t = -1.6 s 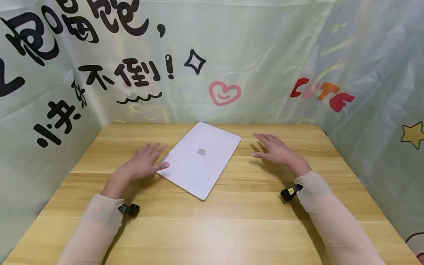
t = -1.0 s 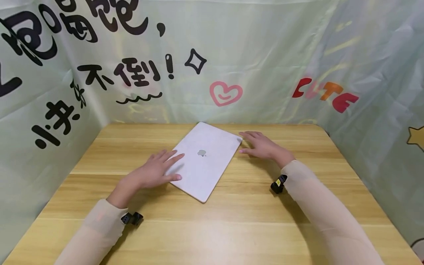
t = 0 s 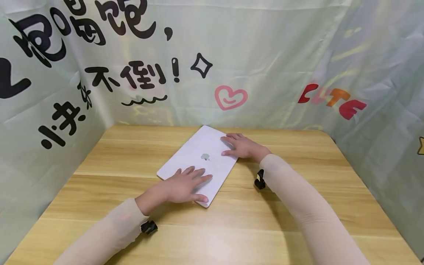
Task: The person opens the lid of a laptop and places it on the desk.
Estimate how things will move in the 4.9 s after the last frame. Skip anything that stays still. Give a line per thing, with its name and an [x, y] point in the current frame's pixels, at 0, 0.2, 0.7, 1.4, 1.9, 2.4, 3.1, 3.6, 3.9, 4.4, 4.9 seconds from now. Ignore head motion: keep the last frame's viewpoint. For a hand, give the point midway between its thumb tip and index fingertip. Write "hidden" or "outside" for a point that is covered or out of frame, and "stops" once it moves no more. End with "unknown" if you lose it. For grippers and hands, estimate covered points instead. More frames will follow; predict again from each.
silver Apple laptop: [203, 161] [204, 160] [204, 162] [205, 165] [205, 168] [206, 173] [206, 176] [204, 175] [202, 174] stops

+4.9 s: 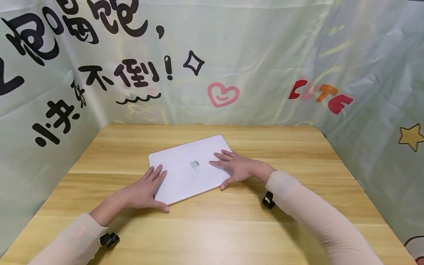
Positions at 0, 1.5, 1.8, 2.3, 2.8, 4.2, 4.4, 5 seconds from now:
silver Apple laptop: [194, 167] [197, 169] [201, 171] [211, 173] [220, 176] [223, 179] stops
left hand: [170, 190] [177, 190] [180, 191] [188, 192] [195, 194] [193, 191] [189, 190] [183, 192]

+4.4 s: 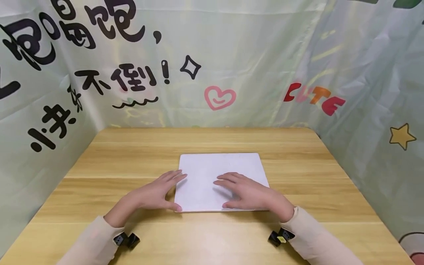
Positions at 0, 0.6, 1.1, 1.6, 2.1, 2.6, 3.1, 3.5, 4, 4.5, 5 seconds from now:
right hand: [222, 196] [221, 204] [222, 206] [224, 204] [227, 197] [227, 189] [227, 179] [226, 175] [226, 170] [226, 166] [227, 160]

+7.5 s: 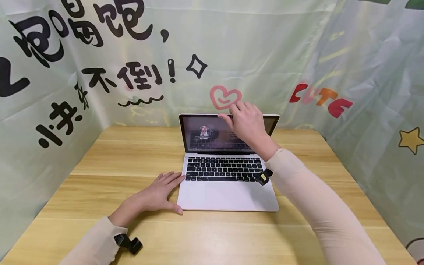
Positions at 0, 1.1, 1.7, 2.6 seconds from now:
right hand: [231, 117] [228, 102] stops

